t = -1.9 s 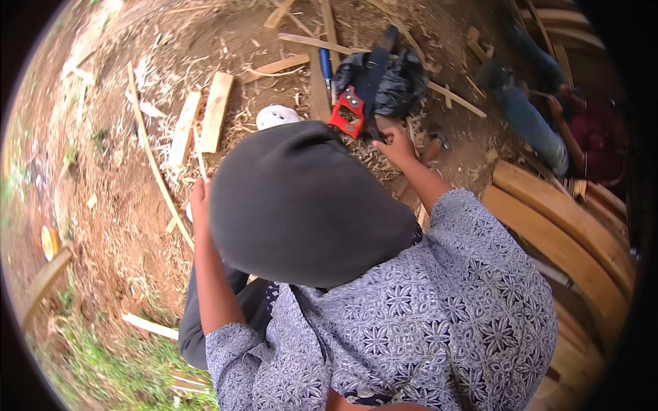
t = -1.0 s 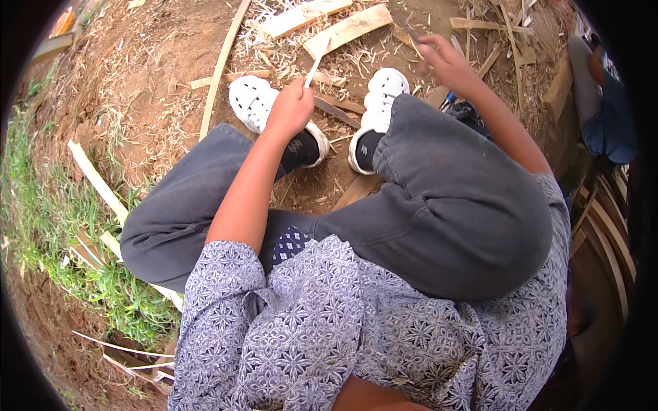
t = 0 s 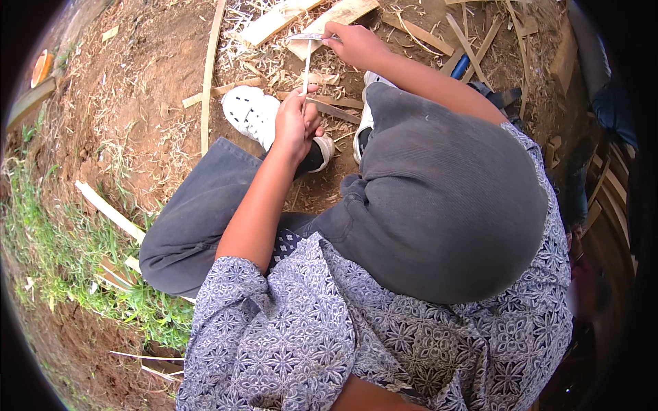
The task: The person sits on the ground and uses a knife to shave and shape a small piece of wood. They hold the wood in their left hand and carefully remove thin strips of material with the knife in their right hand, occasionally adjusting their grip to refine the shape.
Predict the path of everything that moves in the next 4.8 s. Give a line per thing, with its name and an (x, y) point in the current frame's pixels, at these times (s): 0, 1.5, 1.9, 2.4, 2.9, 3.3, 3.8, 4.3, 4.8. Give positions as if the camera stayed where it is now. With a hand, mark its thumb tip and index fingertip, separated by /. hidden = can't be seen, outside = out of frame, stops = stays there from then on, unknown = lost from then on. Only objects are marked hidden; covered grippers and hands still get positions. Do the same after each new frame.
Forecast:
small knife with wooden handle: (322, 37) (326, 44) (323, 40) (323, 40) (336, 27) (324, 44) (331, 34) (324, 43) (341, 20)
thin pale wooden stick: (306, 74) (307, 80) (306, 75) (307, 77) (318, 75) (313, 76) (315, 75) (313, 75) (324, 78)
left hand: (301, 95)/(318, 88) (304, 91)/(313, 101) (308, 95)/(312, 101) (307, 92)/(315, 103) (314, 96)/(325, 107) (313, 91)/(322, 102) (313, 90)/(324, 104) (312, 88)/(322, 101) (322, 100)/(333, 116)
right hand: (326, 43)/(328, 37) (331, 50)/(334, 44) (327, 44)/(330, 39) (328, 43)/(329, 39) (336, 29)/(336, 29) (328, 47)/(330, 41) (337, 38)/(338, 36) (329, 46)/(333, 42) (345, 22)/(348, 21)

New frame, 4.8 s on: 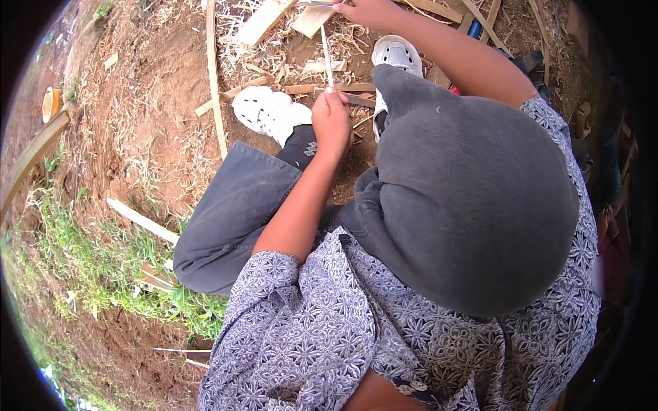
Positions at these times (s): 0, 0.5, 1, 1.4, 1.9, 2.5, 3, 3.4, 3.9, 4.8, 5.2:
small knife with wooden handle: (332, 4) (328, 30) (326, 7) (326, 30) (322, 29) (328, 15) (322, 22) (322, 31) (320, 24) (329, 9) (370, 16)
left hand: (331, 89)/(345, 103) (322, 79)/(341, 92) (329, 86)/(341, 99) (322, 82)/(340, 87) (324, 80)/(334, 86) (320, 83)/(336, 93) (325, 82)/(340, 95) (322, 83)/(344, 92) (323, 86)/(343, 95) (322, 83)/(344, 93) (326, 71)/(342, 70)
right hand: (337, 5)/(341, 4) (331, 32)/(332, 26) (333, 12)/(337, 9) (335, 33)/(335, 29) (330, 29)/(332, 26) (335, 18)/(339, 15) (328, 26)/(330, 22) (331, 33)/(333, 29) (328, 25)/(331, 24) (335, 11)/(337, 9) (351, 4)/(352, 3)

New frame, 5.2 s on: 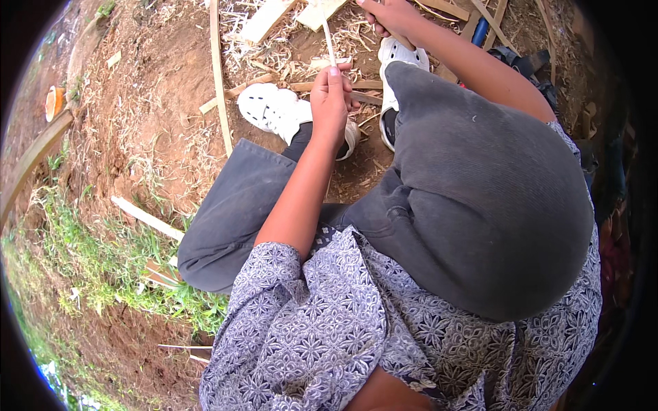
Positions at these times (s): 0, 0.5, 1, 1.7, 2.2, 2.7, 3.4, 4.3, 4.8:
small knife with wooden handle: (376, 12) (337, 34) (337, 34) (332, 34) (327, 34) (344, 10) outside (346, 28) (325, 17)
thin pale wooden stick: (331, 53) (320, 46) (321, 47) (314, 63) (319, 36) (327, 30) (317, 22) (286, 18) (287, 13)
left hand: (333, 67)/(349, 67) (322, 67)/(330, 58) (321, 67)/(328, 59) (314, 79)/(329, 70) (322, 58)/(335, 50) (326, 49)/(341, 40) (316, 46)/(334, 35) (279, 17)/(295, 11) (288, 12)/(298, 13)
right hand: (357, 0)/outside (343, 40)/(344, 34) (344, 38)/(346, 32) outside (340, 40)/(336, 32) (358, 14)/(360, 9) outside (352, 39)/(343, 26) (340, 32)/(325, 13)

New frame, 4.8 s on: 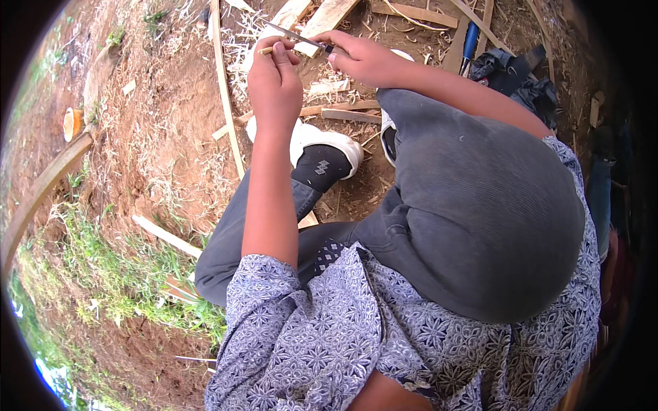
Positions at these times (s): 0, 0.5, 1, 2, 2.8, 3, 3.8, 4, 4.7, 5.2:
small knife with wooden handle: (317, 44) (342, 44) (307, 46) (309, 44) (324, 44) (338, 50) (357, 18) (329, 43) (343, 47) (317, 65)
thin pale wooden stick: (279, 46) (289, 43) (288, 46) (292, 46) (284, 53) (311, 69) (265, 42) (279, 41) (307, 64) (314, 70)
left hand: (279, 46)/(289, 45) (285, 43)/(294, 45) (282, 43)/(293, 45) (288, 45)/(296, 46) (282, 56)/(292, 53) (289, 73)/(317, 63) (268, 39)/(263, 35) (292, 39)/(291, 32) (303, 77)/(309, 80) (319, 77)/(322, 85)
right hand: (332, 57)/(317, 40) (352, 55)/(349, 44) (328, 55)/(322, 43) (326, 53)/(322, 41) (336, 53)/(329, 41) (343, 57)/(336, 47) (360, 24)/(358, 25) (342, 55)/(326, 34) (350, 55)/(338, 44) (331, 67)/(328, 63)

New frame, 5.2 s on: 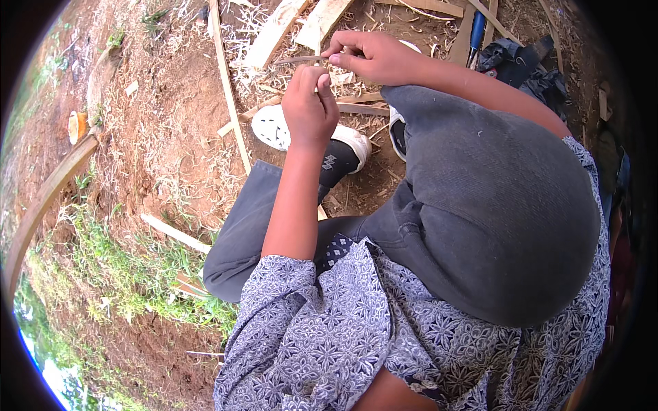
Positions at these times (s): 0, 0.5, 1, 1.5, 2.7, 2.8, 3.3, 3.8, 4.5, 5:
small knife with wooden handle: (321, 58) (332, 46) (329, 50) (354, 6) (363, 8) (353, 25) (331, 48) (397, 9) (327, 43) (317, 28)
thin pale wooden stick: (317, 64) (318, 60) (315, 63) (313, 58) (306, 56) (307, 56) (316, 58) (309, 56) (310, 54) (292, 37)
left hand: (323, 71)/(326, 78) (325, 68)/(327, 76) (323, 69)/(325, 77) (317, 66)/(321, 75) (305, 61)/(311, 70) (309, 60)/(313, 68) (322, 63)/(322, 73) (311, 60)/(315, 68) (309, 53)/(315, 56) (285, 34)/(293, 41)
right hand: (335, 60)/(332, 56) (342, 50)/(348, 49) (338, 53)/(341, 49) (361, 13)/(364, 14) (366, 13)/(371, 13) (351, 30)/(356, 30) (338, 50)/(338, 47) (393, 18)/(399, 18) (332, 46)/(337, 42) (323, 33)/(327, 29)

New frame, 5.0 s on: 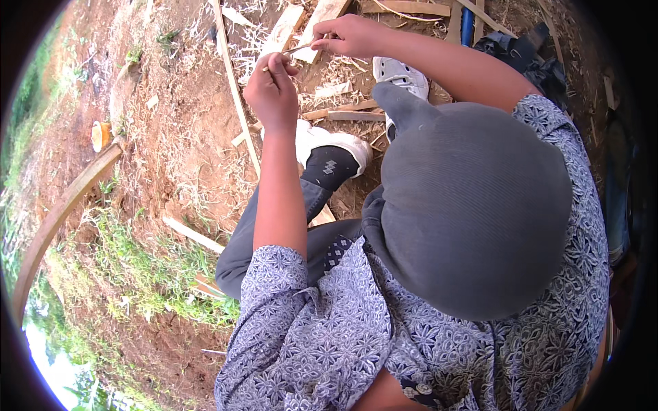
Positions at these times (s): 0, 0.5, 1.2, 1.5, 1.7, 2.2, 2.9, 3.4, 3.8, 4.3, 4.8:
small knife with wooden handle: (311, 44) (367, 31) (318, 32) (314, 31) (323, 31) (376, 15) (369, 34) (323, 34) (368, 27) (350, 33) (361, 27)
thin pale wooden stick: (283, 58) (281, 62) (291, 29) (289, 27) (295, 26) (288, 20) (288, 29) (294, 28) (295, 29) (307, 41) (304, 40)
left hand: (275, 55)/(284, 60) (252, 70)/(271, 73) (272, 26)/(289, 35) (274, 22)/(290, 32) (283, 19)/(297, 29) (259, 11)/(277, 22) (257, 22)/(278, 34) (274, 24)/(290, 38) (279, 25)/(295, 36) (303, 45)/(309, 54) (292, 44)/(302, 52)
right hand: (316, 48)/(321, 44) (370, 43)/(364, 27) (328, 39)/(314, 30) (323, 41)/(313, 31) (332, 40)/(322, 28) (371, 25)/(366, 16) (377, 41)/(374, 35) (333, 41)/(324, 32) (370, 34)/(363, 24) (356, 41)/(347, 31) (367, 33)/(362, 24)

